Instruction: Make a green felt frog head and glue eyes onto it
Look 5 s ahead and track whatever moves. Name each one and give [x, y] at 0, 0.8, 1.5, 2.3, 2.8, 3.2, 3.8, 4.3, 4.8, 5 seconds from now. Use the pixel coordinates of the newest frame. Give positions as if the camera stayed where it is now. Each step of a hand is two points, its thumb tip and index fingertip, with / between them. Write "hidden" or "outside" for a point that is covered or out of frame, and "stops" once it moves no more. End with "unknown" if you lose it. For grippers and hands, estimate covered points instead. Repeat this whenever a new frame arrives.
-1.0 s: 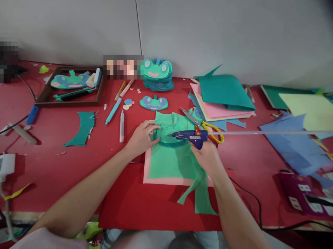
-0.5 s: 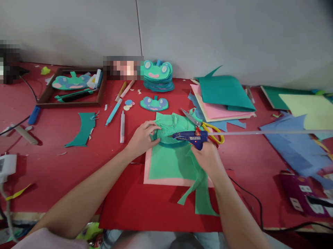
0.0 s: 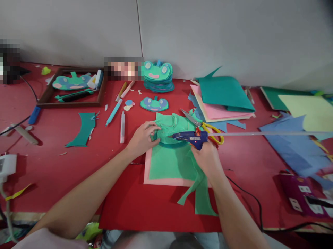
blue hot glue gun: [196, 138] [200, 137] [204, 135] [203, 135] [206, 136] [205, 136] [207, 135] [210, 135] [213, 135] [215, 135]
right hand: [193, 145]/[194, 147] [198, 145]/[197, 143] [192, 141]/[196, 142] [190, 142]/[196, 139] [198, 144]/[201, 142] [199, 145]/[201, 144] [202, 145]/[202, 144] [205, 145]/[205, 145] [208, 144]/[208, 145] [208, 143]/[209, 145]

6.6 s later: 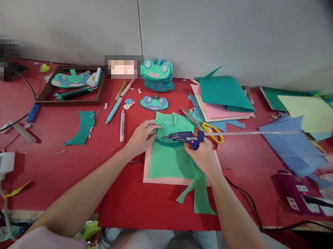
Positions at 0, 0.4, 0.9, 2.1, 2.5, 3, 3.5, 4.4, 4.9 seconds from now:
blue hot glue gun: [192, 138] [188, 140] [187, 140] [193, 138] [193, 138] [197, 137] [199, 138] [203, 137] [205, 136]
right hand: [187, 144]/[190, 146] [180, 145]/[183, 146] [181, 145]/[184, 146] [185, 144]/[187, 146] [185, 144]/[189, 143] [194, 146]/[194, 146] [197, 147]/[196, 147] unknown

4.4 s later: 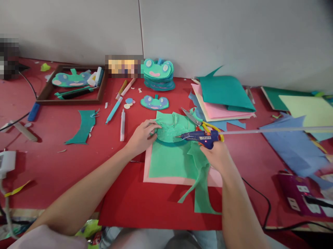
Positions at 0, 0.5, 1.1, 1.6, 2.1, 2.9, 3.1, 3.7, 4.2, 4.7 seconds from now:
blue hot glue gun: [204, 136] [206, 136] [194, 138] [194, 139] [197, 138] [203, 137] [204, 137] [203, 137] [205, 137] [208, 136]

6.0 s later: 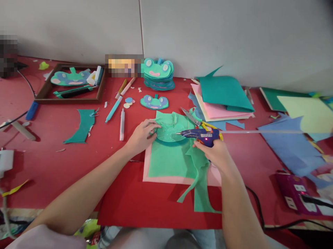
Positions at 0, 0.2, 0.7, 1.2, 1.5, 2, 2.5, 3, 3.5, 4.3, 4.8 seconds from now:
blue hot glue gun: [207, 135] [206, 135] [206, 135] [208, 136] [207, 136] [207, 136] [213, 136] [215, 135] [216, 135] [218, 133] [206, 131]
right hand: [196, 142]/[196, 145] [196, 142]/[195, 145] [195, 142]/[196, 148] [198, 144]/[201, 145] [201, 145]/[202, 143] [202, 146]/[201, 144] [207, 145]/[207, 148] [208, 142]/[210, 145] [208, 141]/[211, 144] [203, 137]/[204, 145] [202, 138]/[201, 138]

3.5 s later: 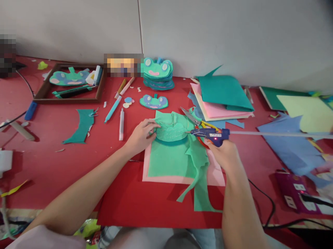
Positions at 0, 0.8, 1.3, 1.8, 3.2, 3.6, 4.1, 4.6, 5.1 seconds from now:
blue hot glue gun: [216, 134] [217, 133] [205, 131] [209, 125] [205, 126] [193, 127] [189, 129] [191, 129] [194, 129]
right hand: [208, 141]/[210, 143] [203, 137]/[204, 144] [202, 138]/[200, 138] [210, 132]/[209, 133] [204, 133]/[211, 131] [193, 135]/[199, 133] [189, 137]/[195, 135] [190, 137]/[196, 136] [194, 137]/[200, 135]

